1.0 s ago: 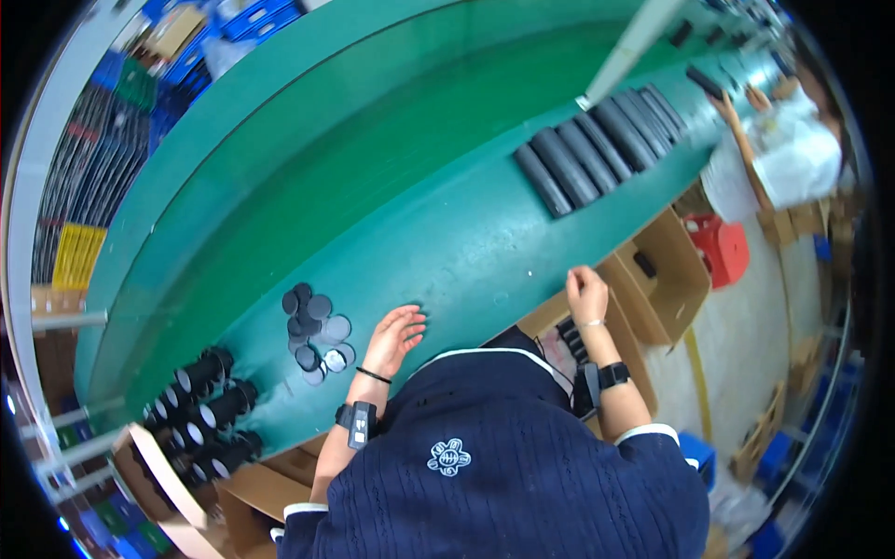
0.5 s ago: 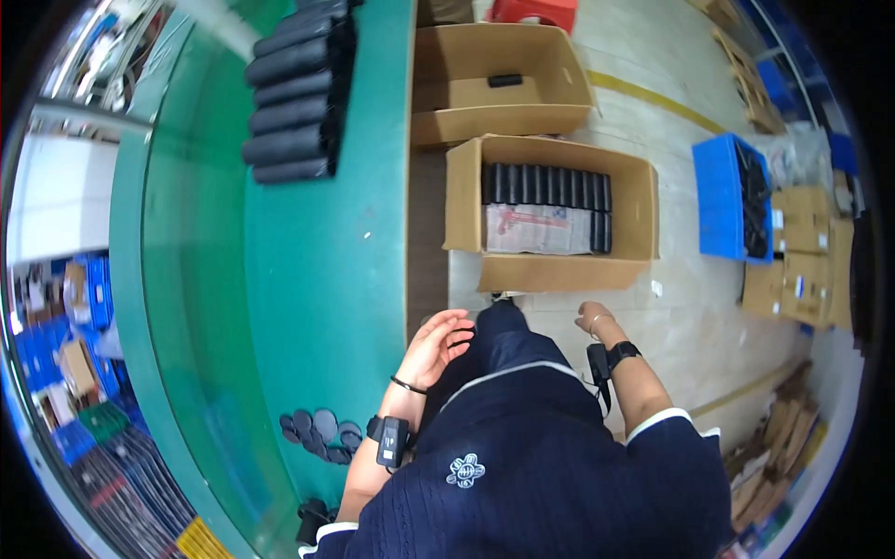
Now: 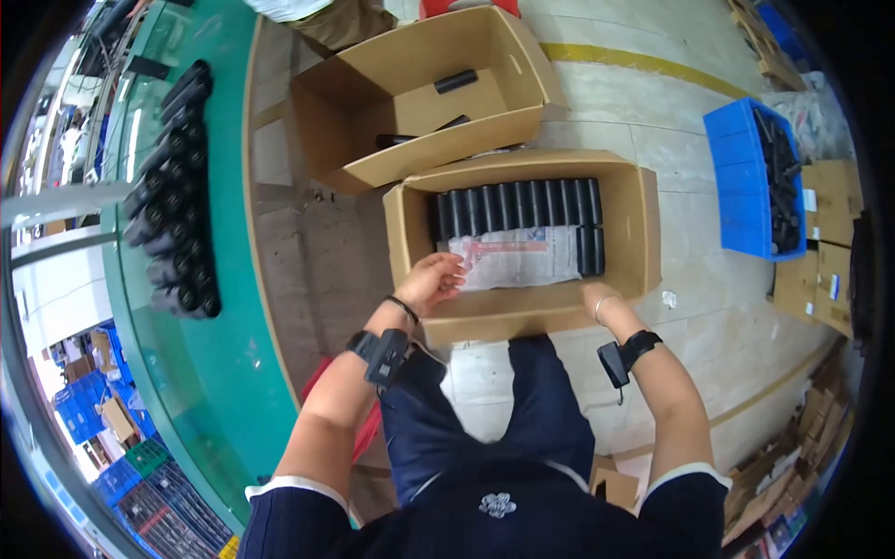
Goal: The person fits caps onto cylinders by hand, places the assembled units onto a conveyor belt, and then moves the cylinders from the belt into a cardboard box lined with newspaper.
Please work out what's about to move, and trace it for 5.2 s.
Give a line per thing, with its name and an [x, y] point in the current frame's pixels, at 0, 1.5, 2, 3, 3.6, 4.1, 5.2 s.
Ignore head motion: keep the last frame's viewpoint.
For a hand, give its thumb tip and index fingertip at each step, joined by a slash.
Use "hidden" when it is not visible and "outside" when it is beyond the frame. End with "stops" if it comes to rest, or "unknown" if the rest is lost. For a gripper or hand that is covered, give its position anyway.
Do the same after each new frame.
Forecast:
bunch of black cylinders: [496, 207] [496, 198] [497, 199] [499, 200] [495, 204] [499, 217] [312, 467]
left hand: [448, 269]/[455, 265] [455, 194]/[434, 197] [473, 194]/[456, 198] [468, 189]/[471, 197] [462, 190]/[467, 198] [464, 204]/[472, 212] [272, 476]/[293, 448]
right hand: [578, 312]/[581, 305] [550, 205]/[558, 186] [525, 203]/[548, 186] [536, 195]/[528, 203] [538, 193]/[529, 206] [547, 211]/[534, 219] [326, 406]/[327, 404]

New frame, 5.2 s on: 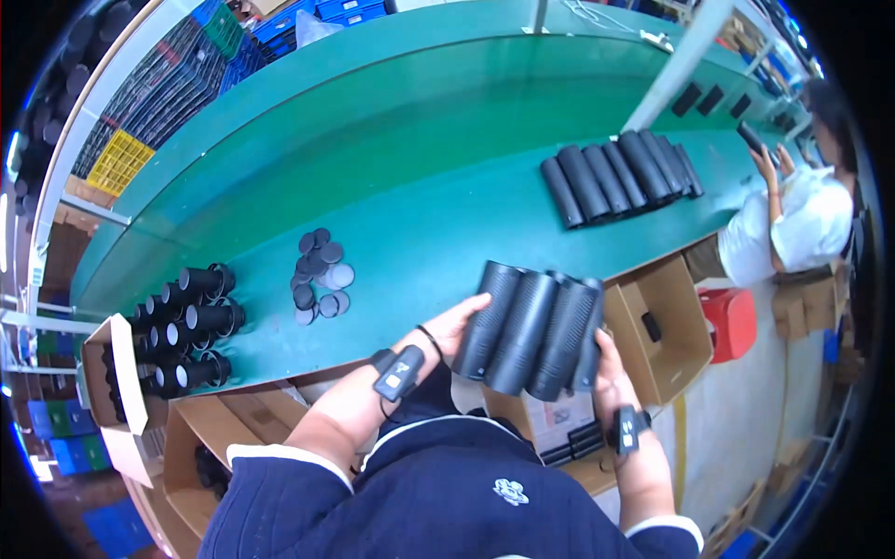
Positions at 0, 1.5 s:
bunch of black cylinders: [531, 333] [413, 244]
left hand: [485, 297]/[504, 308] [348, 264]/[354, 262]
right hand: [594, 331]/[566, 327] [482, 223]/[500, 197]

